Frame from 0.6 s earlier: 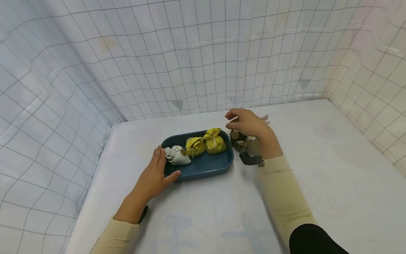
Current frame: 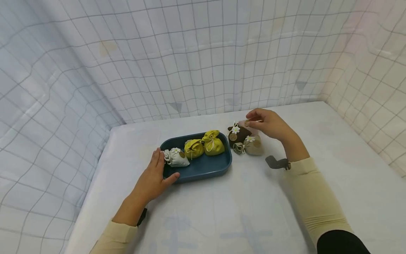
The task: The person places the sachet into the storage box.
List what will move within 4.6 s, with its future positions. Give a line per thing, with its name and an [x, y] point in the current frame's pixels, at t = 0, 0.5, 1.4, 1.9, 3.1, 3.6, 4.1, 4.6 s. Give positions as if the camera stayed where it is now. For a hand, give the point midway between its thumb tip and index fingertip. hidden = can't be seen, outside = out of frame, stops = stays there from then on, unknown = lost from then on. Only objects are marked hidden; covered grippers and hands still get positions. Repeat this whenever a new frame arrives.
right hand: [240, 122] [245, 121] [237, 128] [231, 127] [230, 135] [231, 135] [231, 135] [231, 130]

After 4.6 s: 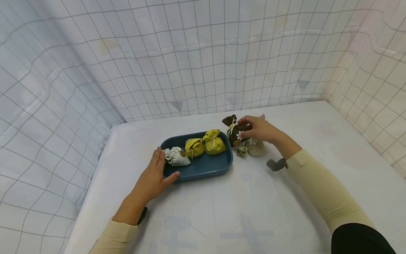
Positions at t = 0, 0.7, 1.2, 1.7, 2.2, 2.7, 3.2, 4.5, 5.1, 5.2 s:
dark brown sachet: [236, 133] [236, 131] [234, 132] [229, 136] [222, 141] [217, 145] [214, 151] [215, 158] stops
right hand: [232, 129] [233, 129] [232, 131] [228, 135] [221, 139] [215, 144] [212, 149] [215, 150] [232, 140] [236, 139]

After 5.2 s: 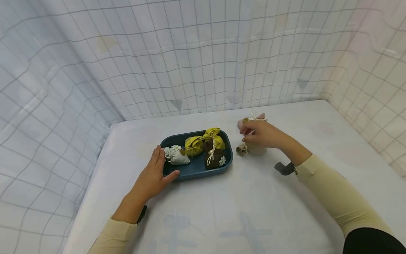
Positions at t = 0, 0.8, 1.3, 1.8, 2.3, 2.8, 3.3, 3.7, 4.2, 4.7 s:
beige sachet: [253, 150] [253, 150] [255, 148] [256, 148] [258, 147] [255, 142] [245, 136] [234, 133] [214, 137] [199, 146]
right hand: [236, 138] [239, 141] [240, 144] [242, 144] [248, 143] [245, 139] [235, 132] [224, 128] [204, 130] [188, 138]

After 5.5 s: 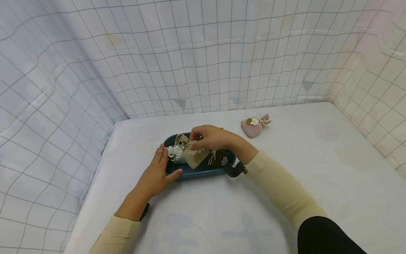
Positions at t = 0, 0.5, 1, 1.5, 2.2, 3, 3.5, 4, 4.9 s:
right hand: [185, 146] [186, 148] [191, 148] [194, 148] [210, 131] [257, 123] [256, 125] [255, 123] [256, 128]

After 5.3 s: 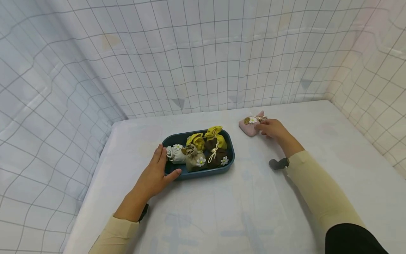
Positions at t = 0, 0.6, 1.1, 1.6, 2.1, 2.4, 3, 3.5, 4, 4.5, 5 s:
pink sachet: [250, 126] [249, 126] [248, 124] [248, 123] [246, 118] [243, 115] [229, 112] [218, 114] [203, 120] [186, 139] [176, 155]
right hand: [251, 125] [248, 126] [246, 121] [245, 120] [244, 116] [241, 111] [225, 108] [215, 110] [198, 116] [179, 134] [171, 148]

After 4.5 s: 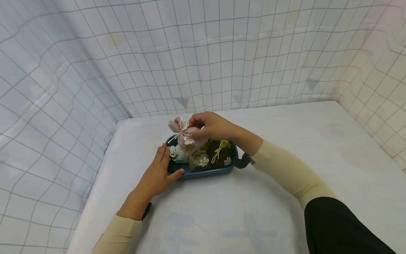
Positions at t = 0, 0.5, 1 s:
pink sachet: [190, 139] [179, 154] hidden
right hand: [183, 133] [174, 147] unknown

